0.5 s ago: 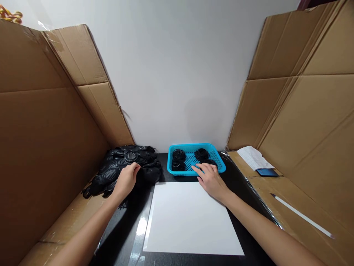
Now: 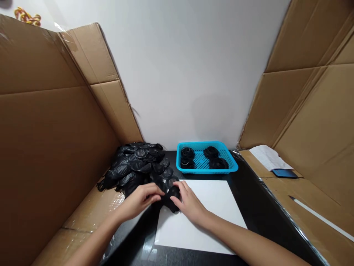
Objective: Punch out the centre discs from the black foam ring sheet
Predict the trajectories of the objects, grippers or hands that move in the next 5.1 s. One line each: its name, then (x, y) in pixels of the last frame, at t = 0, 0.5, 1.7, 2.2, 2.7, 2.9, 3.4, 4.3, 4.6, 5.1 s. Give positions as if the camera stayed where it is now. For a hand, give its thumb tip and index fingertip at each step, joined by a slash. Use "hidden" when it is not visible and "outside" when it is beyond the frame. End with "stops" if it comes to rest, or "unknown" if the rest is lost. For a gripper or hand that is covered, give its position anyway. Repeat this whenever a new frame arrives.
black foam ring sheet: (168, 188) (201, 205) outside (193, 209) (199, 208) (196, 207) stops
white pen-shaped craft knife: (324, 219) (324, 219) (324, 219) (324, 219) (324, 219) (324, 219) (311, 206) (249, 180) stops
left hand: (161, 197)/(163, 198) (170, 204)/(171, 208) (175, 257)/(168, 252) (170, 181)/(166, 181) (214, 255)/(225, 227) (210, 259)/(223, 226) (225, 219)/(227, 195) (233, 220)/(235, 199) (232, 220)/(235, 201) (231, 220)/(235, 202)
right hand: (174, 197)/(173, 186) (227, 208)/(216, 192) unknown

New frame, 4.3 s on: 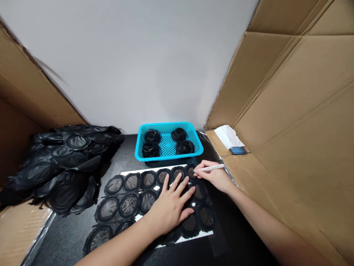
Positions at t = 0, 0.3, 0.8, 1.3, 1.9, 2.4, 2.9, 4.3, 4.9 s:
white pen-shaped craft knife: (210, 168) (208, 168) (207, 167) (226, 171) (219, 193) (214, 213) (257, 178) (272, 201) (296, 210)
black centre disc: hidden hidden hidden hidden hidden hidden (231, 171) (243, 183) (250, 187)
left hand: (193, 211)/(196, 189) (192, 210)/(196, 190) (191, 210)/(196, 191) (192, 218)/(199, 198) (192, 223)/(202, 203) (191, 222)/(201, 203) (192, 230)/(201, 208) outside/(212, 237) outside
right hand: (194, 171)/(197, 173) (196, 174)/(198, 176) (195, 175)/(196, 177) (212, 170)/(212, 173) (203, 194)/(206, 200) (209, 193)/(202, 193) (233, 172)/(233, 178) (246, 188)/(241, 188) (256, 186)/(256, 193)

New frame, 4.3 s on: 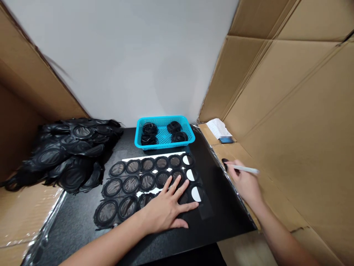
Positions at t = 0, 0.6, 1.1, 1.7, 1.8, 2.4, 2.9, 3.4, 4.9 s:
white pen-shaped craft knife: (242, 168) (256, 172) (203, 194) (199, 196) (199, 196) (203, 164) (190, 174) (188, 185) (204, 147)
black centre disc: (226, 163) (231, 166) stops
left hand: (189, 228)/(199, 204) (197, 262)/(212, 229) (170, 224)/(181, 207) (169, 228)/(181, 210) (168, 227)/(181, 210) (172, 223)/(182, 200) (170, 209)/(177, 189) (170, 209)/(177, 188) (170, 187)/(173, 171)
right hand: (228, 166)/(225, 167) (235, 164)/(236, 170) (188, 199)/(190, 203) (185, 201)/(189, 206) (185, 202)/(189, 208) (192, 164)/(190, 167) (179, 180)/(182, 184) (186, 173)/(184, 177) (195, 147)/(194, 151)

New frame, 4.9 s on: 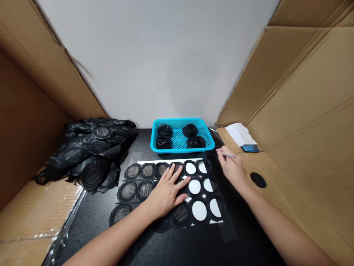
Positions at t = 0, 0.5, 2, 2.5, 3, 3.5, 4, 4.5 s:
white pen-shaped craft knife: (227, 154) (189, 169) (193, 188) (188, 205) (208, 202) (189, 196) (228, 163) (178, 186)
left hand: (187, 196)/(190, 178) (172, 201)/(176, 181) unknown
right hand: (216, 154)/(214, 157) (178, 171)/(177, 174) (179, 194)/(182, 201) (185, 190)/(182, 194) (192, 199)/(190, 202) (178, 196)/(179, 202) (205, 162)/(208, 168) (165, 188)/(164, 192)

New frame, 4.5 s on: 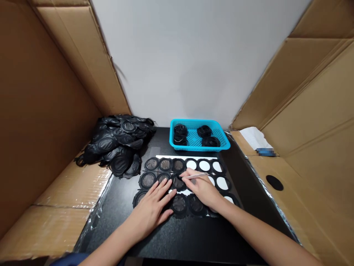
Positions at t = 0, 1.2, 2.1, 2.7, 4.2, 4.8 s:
white pen-shaped craft knife: (196, 176) (191, 180) (187, 163) (187, 163) (173, 161) (186, 157)
left hand: (169, 209)/(177, 191) (169, 210)/(176, 191) (172, 190)/(176, 173) (172, 190)/(176, 174) (162, 190)/(164, 174) (161, 189)/(163, 174)
right hand: (184, 176)/(183, 180) (179, 186)/(182, 190) (177, 166)/(178, 169) (177, 168)/(178, 172) (163, 167)/(164, 170) (182, 151)/(178, 151)

